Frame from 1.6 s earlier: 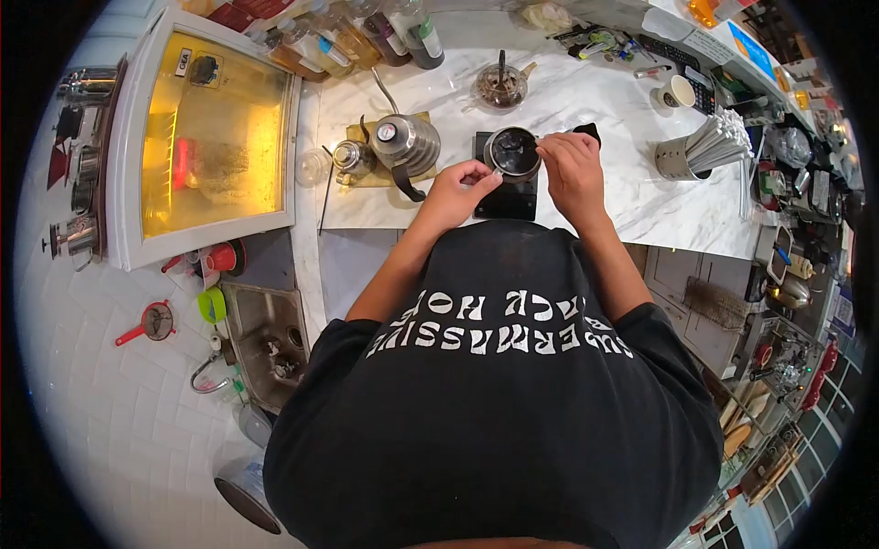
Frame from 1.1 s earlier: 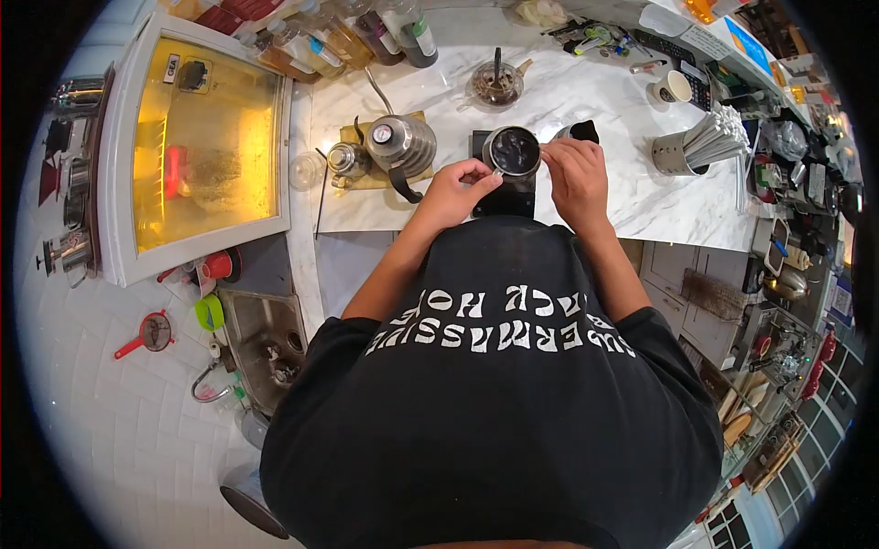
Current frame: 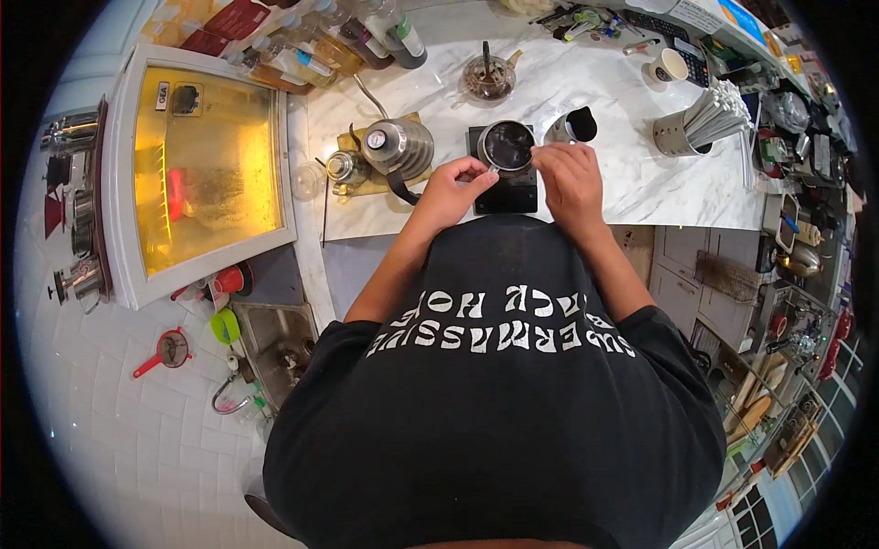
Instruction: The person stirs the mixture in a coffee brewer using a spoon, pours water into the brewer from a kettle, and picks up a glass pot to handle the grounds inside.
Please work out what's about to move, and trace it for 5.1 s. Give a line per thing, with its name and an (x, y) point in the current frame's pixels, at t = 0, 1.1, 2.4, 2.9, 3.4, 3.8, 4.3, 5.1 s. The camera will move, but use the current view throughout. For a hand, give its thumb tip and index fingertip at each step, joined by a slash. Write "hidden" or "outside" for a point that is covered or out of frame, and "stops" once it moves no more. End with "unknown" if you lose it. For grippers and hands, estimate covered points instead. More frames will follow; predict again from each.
metal spoon: (525, 151) (518, 152) (524, 157) (521, 158) (539, 152) (602, 126) stops
left hand: (494, 178)/(489, 179) (494, 178)/(490, 178) (496, 178)/(490, 179) (495, 179)/(490, 178) (488, 179)/(481, 174) (472, 192)/(460, 179) (495, 209)/(486, 201) (475, 220)/(466, 212)
right hand: (536, 163)/(537, 154) (526, 173)/(528, 162) (539, 171)/(540, 160) (534, 174)/(535, 166) (558, 167)/(556, 159) (637, 140)/(628, 131) (616, 123)/(615, 118) (606, 156)/(611, 143)

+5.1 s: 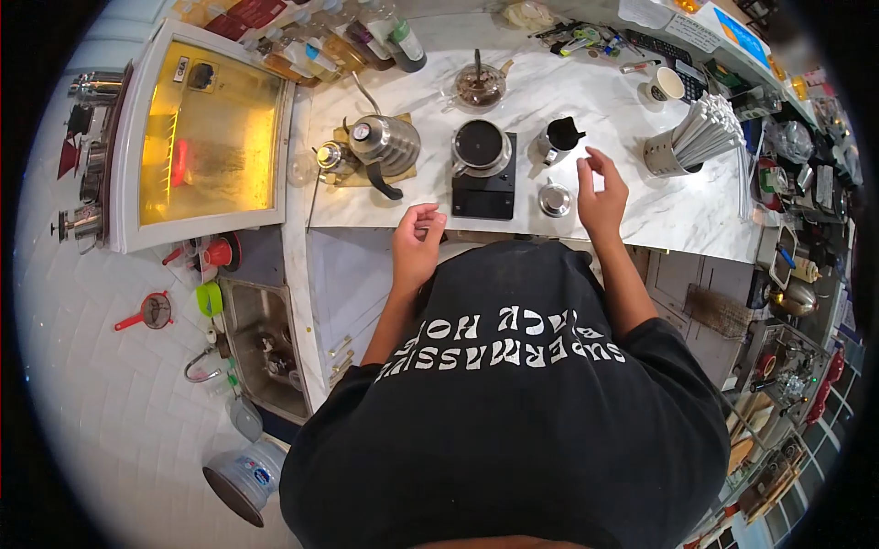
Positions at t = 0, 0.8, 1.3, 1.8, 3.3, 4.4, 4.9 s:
large steel gooseneck kettle with black handle: (383, 143) (379, 147) (387, 180) (441, 242) (589, 231) (608, 231) (612, 235)
left hand: (442, 216)/(437, 208) (322, 228)/(322, 218) (330, 229)/(328, 220) (382, 211)/(378, 199) (457, 179)/(449, 172) stops
right hand: (580, 162)/(587, 149) (376, 181)/(394, 166) (385, 214)/(394, 224) (459, 299)/(485, 305) (599, 259)/(630, 232) (624, 266)/(663, 239) (630, 269)/(669, 242)

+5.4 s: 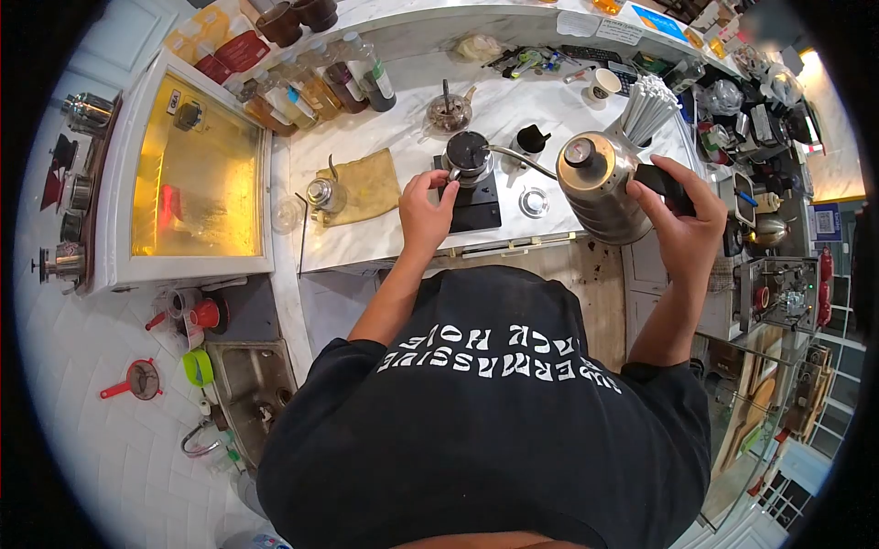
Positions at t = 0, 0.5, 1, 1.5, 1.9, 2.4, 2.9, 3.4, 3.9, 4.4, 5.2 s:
large steel gooseneck kettle with black handle: (604, 184) (600, 199) (559, 227) (439, 240) (400, 209) (375, 181) stops
left hand: (454, 184)/(444, 175) (449, 201)/(437, 189) (414, 228)/(404, 217) (351, 252)/(345, 243) (321, 256)/(317, 248) (304, 259)/(301, 252) (312, 257)/(309, 250) (365, 240)/(360, 231) (439, 214)/(429, 203) (446, 224)/(438, 216) (447, 183)/(440, 176)
right hand: (633, 187)/(651, 160) (650, 201)/(664, 198) (619, 245)/(626, 257) (472, 262)/(481, 279) (414, 225)/(423, 245) (374, 195)/(388, 211) (382, 222)/(405, 212) (503, 222)/(509, 217) (541, 142)/(557, 137) (536, 140)/(537, 137) (565, 142)/(564, 138)

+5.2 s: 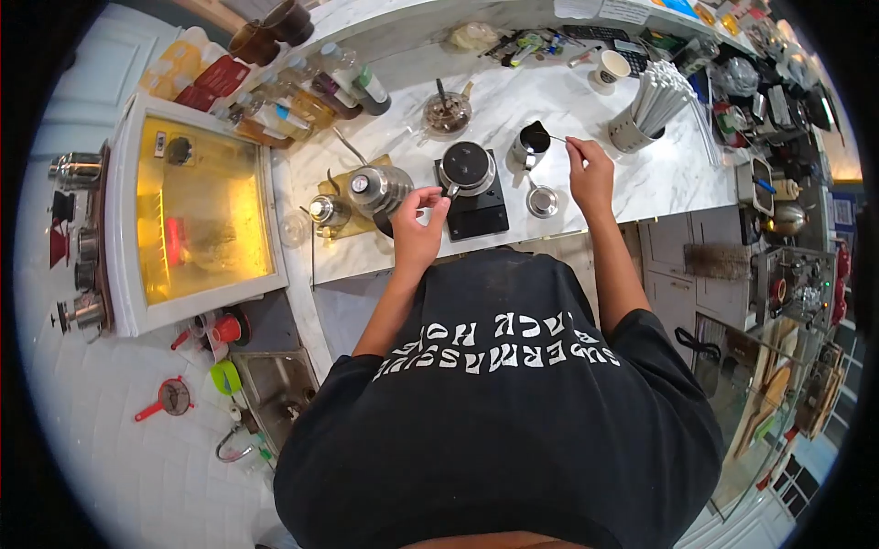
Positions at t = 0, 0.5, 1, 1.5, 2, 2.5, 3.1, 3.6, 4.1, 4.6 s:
metal spoon: (552, 137) (558, 138) (490, 158) (477, 159) (474, 153) (469, 160) (471, 159) (477, 160) stops
right hand: (570, 144)/(569, 139) (579, 154)/(579, 146) (510, 175)/(507, 163) (494, 172)/(492, 161) (488, 160)/(485, 152) (488, 167)/(482, 159) (489, 168)/(483, 159) (493, 170)/(488, 160) stops

